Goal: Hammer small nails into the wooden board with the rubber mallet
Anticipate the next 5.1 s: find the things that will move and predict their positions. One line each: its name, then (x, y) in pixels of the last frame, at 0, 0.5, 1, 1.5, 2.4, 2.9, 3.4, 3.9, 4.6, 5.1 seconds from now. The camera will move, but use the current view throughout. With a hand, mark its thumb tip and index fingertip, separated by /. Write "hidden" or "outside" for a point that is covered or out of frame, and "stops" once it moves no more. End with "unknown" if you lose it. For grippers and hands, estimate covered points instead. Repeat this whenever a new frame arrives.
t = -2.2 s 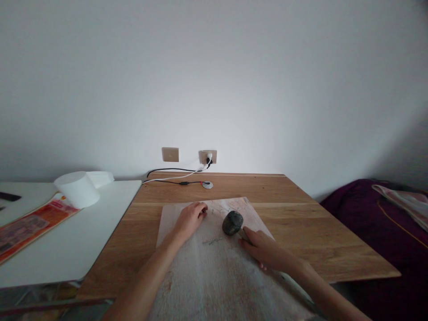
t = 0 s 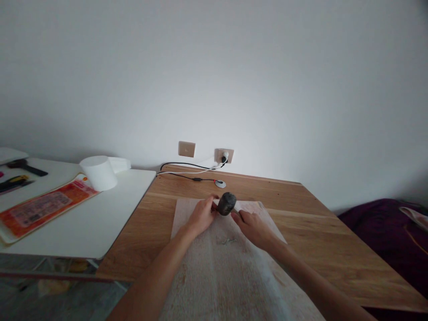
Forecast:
black rubber mallet: (235, 213) (238, 210) (236, 213) (238, 209) (241, 209) (235, 212) (239, 211) (242, 209) (233, 212) (248, 195)
left hand: (216, 212)/(220, 201) (216, 212)/(219, 197) (215, 212)/(219, 197) (215, 212)/(219, 196) (216, 212)/(218, 191) (217, 212)/(218, 188) (217, 212)/(218, 190) (214, 213)/(219, 191) (203, 197)/(205, 190) (204, 197)/(205, 190)
right hand: (232, 215)/(238, 224) (234, 213)/(239, 223) (234, 214)/(240, 224) (234, 211)/(239, 222) (238, 211)/(242, 224) (236, 211)/(239, 223) (238, 211)/(242, 224) (239, 210)/(244, 224) (233, 213)/(235, 223) (244, 198)/(250, 213)

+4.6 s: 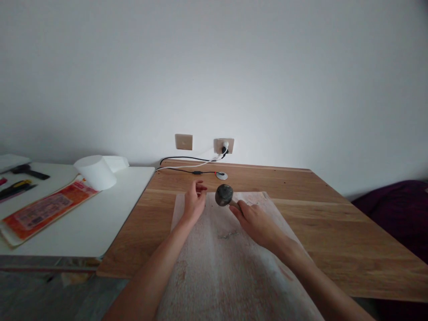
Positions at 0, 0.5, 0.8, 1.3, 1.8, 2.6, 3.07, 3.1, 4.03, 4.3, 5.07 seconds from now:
black rubber mallet: (233, 204) (247, 185) (270, 174) (235, 198) (252, 185) (248, 182) (236, 194) (234, 199) (259, 185) (232, 203) (249, 217)
left hand: (202, 190)/(203, 182) (202, 190)/(203, 183) (203, 190)/(203, 183) (202, 191)/(204, 184) (203, 190)/(204, 184) (202, 191)/(203, 184) (202, 191)/(204, 184) (202, 191)/(204, 184) (202, 190)/(204, 184) (202, 192)/(204, 184) (231, 241)/(233, 237)
right hand: (232, 205)/(235, 216) (243, 189)/(250, 205) (258, 174)/(262, 191) (233, 201)/(236, 214) (245, 186)/(250, 202) (243, 184)/(250, 201) (234, 197)/(240, 212) (233, 200)/(239, 214) (249, 187)/(254, 204) (231, 204)/(235, 215) (249, 221)/(247, 231)

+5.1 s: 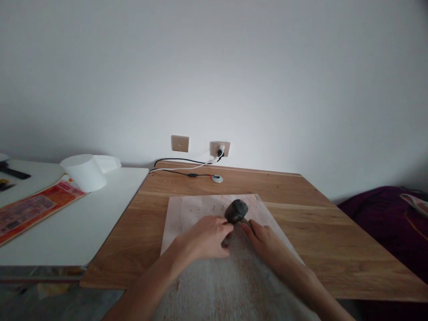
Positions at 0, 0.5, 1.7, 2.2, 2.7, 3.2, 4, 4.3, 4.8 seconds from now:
black rubber mallet: (244, 221) (245, 221) (245, 222) (244, 222) (238, 216) (220, 208) (236, 193) (221, 212) (231, 224)
left hand: (227, 247)/(229, 242) (233, 241)/(235, 241) (205, 208)/(207, 210) (206, 210)/(208, 210) (204, 210)/(209, 197) (203, 211)/(207, 190) (202, 211)/(208, 190) (204, 213)/(206, 187) (203, 210)/(209, 192)
right hand: (244, 226)/(243, 235) (246, 226)/(242, 234) (244, 223)/(247, 237) (244, 224)/(248, 238) (236, 215)/(241, 231) (220, 210)/(225, 222) (229, 197)/(235, 214) (220, 212)/(226, 225) (230, 226)/(238, 241)

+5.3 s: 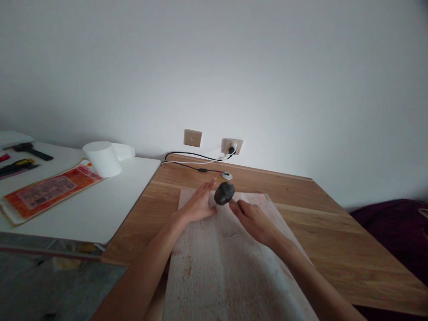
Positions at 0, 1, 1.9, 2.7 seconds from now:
black rubber mallet: (233, 203) (243, 193) (248, 194) (259, 222)
left hand: (214, 209)/(220, 182) (213, 209)/(220, 182) (214, 204)/(221, 186) (218, 201)/(220, 187)
right hand: (234, 203)/(241, 216) (239, 198)/(246, 212) (243, 196)/(249, 211) (258, 223)/(265, 239)

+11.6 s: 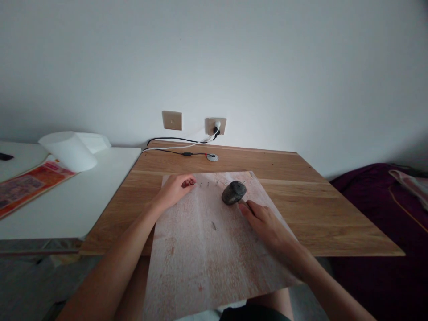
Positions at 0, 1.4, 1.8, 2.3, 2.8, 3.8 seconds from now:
black rubber mallet: (242, 203) (216, 178) (222, 182) (220, 179) (221, 178) (216, 182)
left hand: (194, 187)/(195, 186) (191, 188)/(197, 172) stops
right hand: (242, 205)/(248, 219) (210, 184)/(216, 197) (218, 187)/(223, 200) (216, 182)/(224, 197) (218, 181)/(222, 195) (215, 180)/(219, 194)

